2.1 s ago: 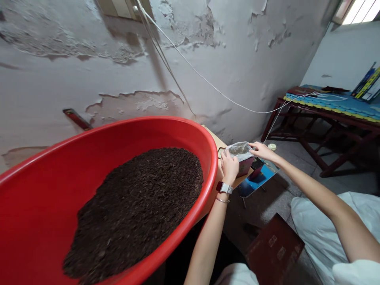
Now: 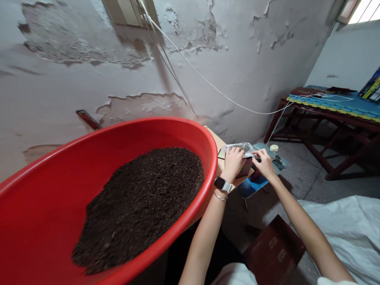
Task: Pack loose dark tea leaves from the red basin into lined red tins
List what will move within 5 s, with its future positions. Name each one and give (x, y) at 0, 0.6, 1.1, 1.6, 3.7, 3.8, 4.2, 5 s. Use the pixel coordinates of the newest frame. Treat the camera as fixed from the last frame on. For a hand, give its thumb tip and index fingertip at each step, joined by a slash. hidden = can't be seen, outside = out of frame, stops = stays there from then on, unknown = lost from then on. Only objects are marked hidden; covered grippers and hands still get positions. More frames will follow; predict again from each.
red tea tin: (245, 162) (243, 163) (241, 163) (241, 162) (243, 159) (244, 159) (271, 155) (88, 162)
clear plastic liner bag: (242, 149) (242, 152) (240, 154) (241, 153) (242, 152) (243, 152) (272, 149) (82, 155)
left hand: (245, 157)/(246, 155) (233, 158)/(238, 157) (226, 163)/(227, 158) (228, 152)/(227, 146) (244, 168)/(225, 150) (245, 166)/(228, 148) (271, 176)/(240, 150) (105, 177)/(39, 164)
right hand: (253, 157)/(251, 154) (253, 163)/(252, 164) (257, 150)/(257, 150) (247, 144)/(248, 145) (261, 152)/(255, 150) (259, 151)/(249, 150) unknown

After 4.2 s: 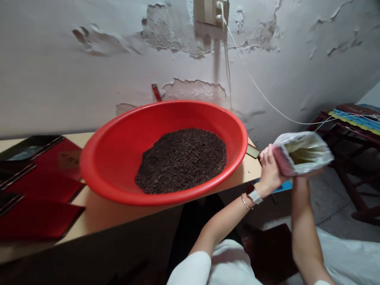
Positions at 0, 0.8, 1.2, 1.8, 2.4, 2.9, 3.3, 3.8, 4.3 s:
red tea tin: (300, 156) (156, 121) (162, 123) (167, 136) (172, 137) (167, 134) stops
clear plastic liner bag: (303, 151) (154, 115) (161, 116) (169, 131) (174, 133) (167, 129) stops
left hand: (294, 176)/(270, 144) (162, 135)/(133, 113) (162, 139)/(140, 115) (164, 149)/(154, 131) (169, 152)/(164, 130) (163, 149)/(151, 126) stops

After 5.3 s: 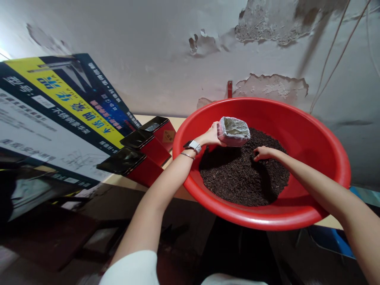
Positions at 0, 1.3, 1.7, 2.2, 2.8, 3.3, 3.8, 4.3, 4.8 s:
right hand: (255, 160)/(255, 158) (254, 137)/(254, 130) (231, 131)/(230, 121) (252, 157)/(252, 151) (239, 182)/(229, 159) (239, 179)/(232, 157) (239, 177)/(232, 157) (240, 170)/(234, 158) (241, 165)/(235, 159)

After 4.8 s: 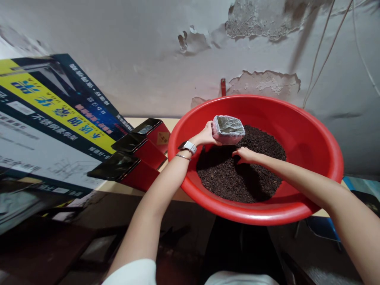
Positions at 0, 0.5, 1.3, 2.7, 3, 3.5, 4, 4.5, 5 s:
right hand: (239, 163)/(232, 157) (245, 159)/(238, 155) (228, 128)/(228, 119) (241, 168)/(238, 157) (247, 152)/(246, 145) (224, 126)/(225, 117) (249, 153)/(253, 151) (245, 182)/(242, 165) (250, 150)/(247, 141)

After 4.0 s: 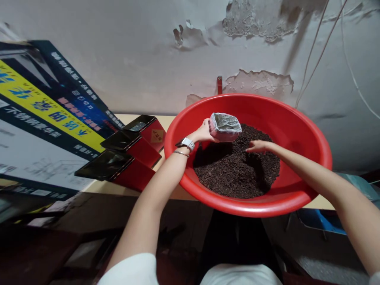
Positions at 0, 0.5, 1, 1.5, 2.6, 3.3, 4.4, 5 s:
red tea tin: (225, 128) (225, 128) (225, 128) (225, 129) (265, 135) (261, 136) (255, 144) (254, 145)
clear plastic liner bag: (226, 123) (226, 122) (226, 123) (227, 124) (266, 125) (261, 129) (252, 141) (250, 141)
left hand: (219, 142)/(212, 120) (219, 142)/(212, 120) (219, 143)/(213, 120) (220, 143)/(213, 120) (259, 148)/(249, 122) (239, 148)/(235, 138) (239, 167)/(244, 155) (243, 132)/(241, 130)
right hand: (245, 151)/(249, 149) (241, 178)/(238, 162) (246, 147)/(243, 139) (217, 119)/(224, 116) (267, 106)/(258, 121) (269, 123)/(268, 125) (256, 137)/(262, 141) (253, 137)/(258, 141)

